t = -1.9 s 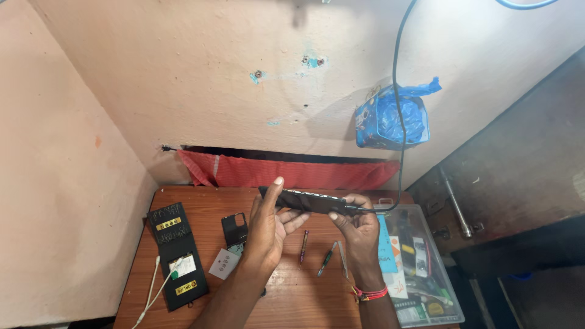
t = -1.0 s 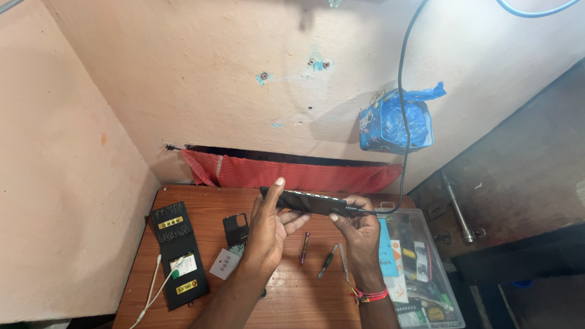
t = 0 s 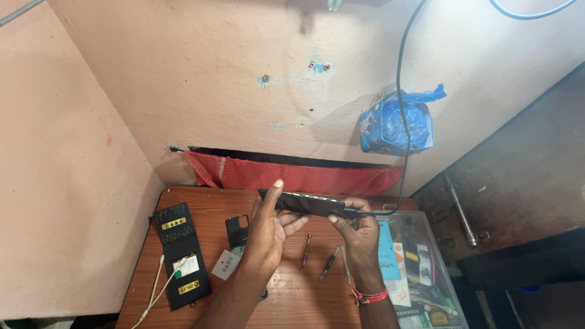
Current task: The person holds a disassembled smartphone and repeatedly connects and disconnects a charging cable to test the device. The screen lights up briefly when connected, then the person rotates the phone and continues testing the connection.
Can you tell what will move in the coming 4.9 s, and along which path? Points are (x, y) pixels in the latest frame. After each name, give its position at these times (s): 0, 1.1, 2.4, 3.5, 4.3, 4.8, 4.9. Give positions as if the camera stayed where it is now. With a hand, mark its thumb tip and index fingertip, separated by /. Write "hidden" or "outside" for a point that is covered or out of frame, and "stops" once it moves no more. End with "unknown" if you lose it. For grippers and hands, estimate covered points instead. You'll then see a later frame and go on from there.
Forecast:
disassembled black smartphone: (304, 204) (302, 203) (296, 203) stops
left hand: (279, 186)/(279, 191) (278, 186)/(276, 190) (271, 187)/(266, 194) (267, 187)/(269, 192) (266, 188)/(262, 195) stops
right hand: (331, 217)/(342, 205) (329, 216)/(340, 204) (323, 216)/(334, 204) stops

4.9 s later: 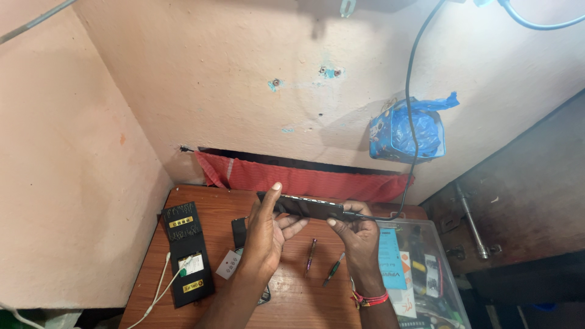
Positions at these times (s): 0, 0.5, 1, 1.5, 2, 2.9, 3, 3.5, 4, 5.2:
disassembled black smartphone: (302, 207) (302, 206) (302, 206) (302, 206) (302, 207) (302, 207) (302, 207) (302, 208) (298, 210) (290, 205)
black charging cable: (411, 125) (411, 124) (411, 124) (412, 125) (411, 124) (409, 124) (409, 125) (408, 125) (402, 127) (393, 115)
right hand: (330, 220)/(340, 209) (329, 220)/(340, 208) (329, 219)/(339, 207) (331, 219)/(341, 207) (330, 219)/(340, 207) (330, 221)/(340, 209) (330, 221)/(341, 210) (330, 221)/(340, 210) (329, 223)/(338, 212) (347, 221)/(336, 205)

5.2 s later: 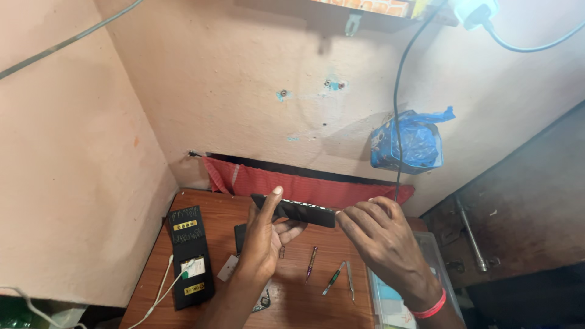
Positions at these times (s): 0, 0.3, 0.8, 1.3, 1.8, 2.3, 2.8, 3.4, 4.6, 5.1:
disassembled black smartphone: (295, 211) (294, 211) (295, 212) (296, 212) (288, 204) (294, 210) (291, 212) (290, 207) (285, 201) (283, 200)
black charging cable: (397, 128) (398, 127) (400, 126) (395, 126) (392, 119) (408, 122) (391, 120) (396, 120) (386, 125) (386, 125)
left hand: (279, 193)/(273, 193) (278, 191)/(275, 195) (278, 191)/(277, 192) (280, 191)/(279, 194) (268, 187)/(267, 193) (271, 191)/(272, 180) (277, 194)/(290, 189) (315, 223)/(299, 205) (313, 222)/(289, 193) (311, 219)/(289, 192)
right hand: (351, 228)/(340, 212) (345, 228)/(339, 215) (340, 228)/(340, 222) (340, 226)/(342, 222) (359, 220)/(366, 212) (329, 232)/(334, 219) (331, 236)/(331, 226) (325, 236)/(327, 221) (339, 243)/(334, 236) (332, 243)/(337, 227)

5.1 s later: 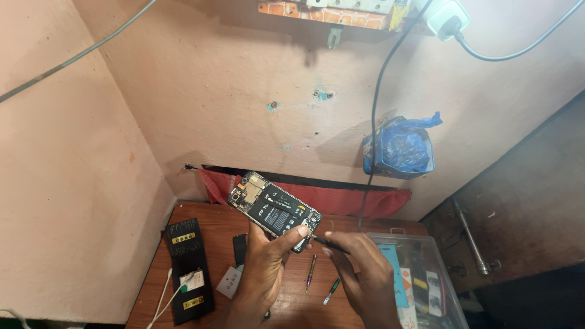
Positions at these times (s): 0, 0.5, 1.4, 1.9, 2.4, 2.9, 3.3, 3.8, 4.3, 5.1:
disassembled black smartphone: (275, 210) (273, 210) (272, 209) (275, 207) (276, 209) (272, 209) (278, 210) (284, 215) (289, 219) (289, 219)
black charging cable: (373, 132) (385, 132) (385, 133) (384, 133) (386, 129) (386, 129) (384, 126) (394, 125) (400, 127) (398, 128)
left hand: (303, 229)/(281, 202) (302, 228)/(277, 200) (306, 230)/(279, 199) (311, 232)/(285, 202) (309, 230)/(289, 206) (281, 224)/(286, 207) (270, 219)/(269, 193) (270, 207)/(281, 204) (256, 203)/(286, 212) (239, 201)/(276, 208)
right hand: (325, 251)/(329, 236) (323, 249)/(329, 238) (326, 251)/(332, 241) (327, 249)/(334, 240) (307, 267)/(328, 214) (302, 257)/(317, 211) (313, 256)/(321, 220) (326, 238)/(318, 228) (331, 228)/(321, 229) (332, 228)/(319, 228)

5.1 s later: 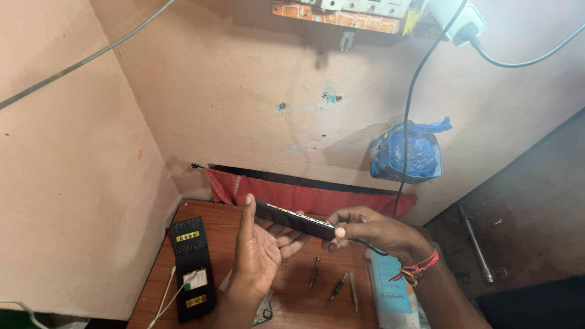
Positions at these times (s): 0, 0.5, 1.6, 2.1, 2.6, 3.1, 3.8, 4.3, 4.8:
disassembled black smartphone: (294, 220) (295, 223) (295, 223) (294, 222) (294, 223) (292, 223) (296, 222) (301, 220) (307, 225)
left hand: (246, 200)/(282, 209) (248, 202)/(275, 209) (250, 202)/(280, 211) (249, 202)/(276, 208) (250, 202)/(280, 212) (248, 203)/(277, 209) (251, 201)/(279, 208) (255, 202)/(281, 210) (260, 206)/(290, 214)
right hand: (337, 231)/(323, 231) (338, 233)/(327, 235) (338, 233)/(327, 234) (337, 231)/(327, 233) (337, 232)/(327, 233) (334, 234)/(326, 225) (331, 243)/(339, 222) (331, 234)/(330, 223) (328, 236)/(331, 231)

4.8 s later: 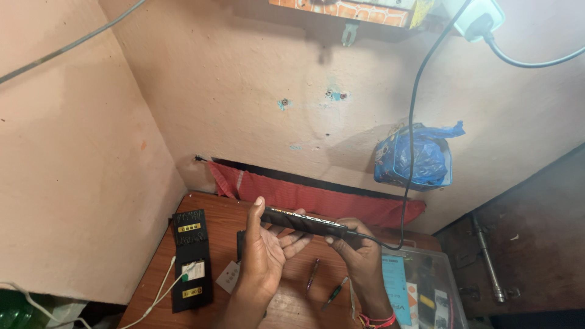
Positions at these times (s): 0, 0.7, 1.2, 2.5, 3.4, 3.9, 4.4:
disassembled black smartphone: (306, 224) (313, 235) (313, 235) (301, 251) (316, 229) (313, 230) (313, 234)
black charging cable: (411, 137) (415, 152) (418, 150) (411, 165) (411, 146) stops
left hand: (257, 202)/(289, 212) (262, 218)/(285, 219) (264, 223)/(291, 223) (255, 219)/(292, 205) (258, 217)/(274, 221) (260, 219)/(282, 221) (262, 223)/(281, 225)
right hand: (328, 237)/(331, 232) (334, 247)/(337, 239) (336, 249)/(338, 240) (333, 273)/(339, 257) (342, 240)/(343, 236) (338, 242)/(336, 238) (339, 245)/(338, 242)

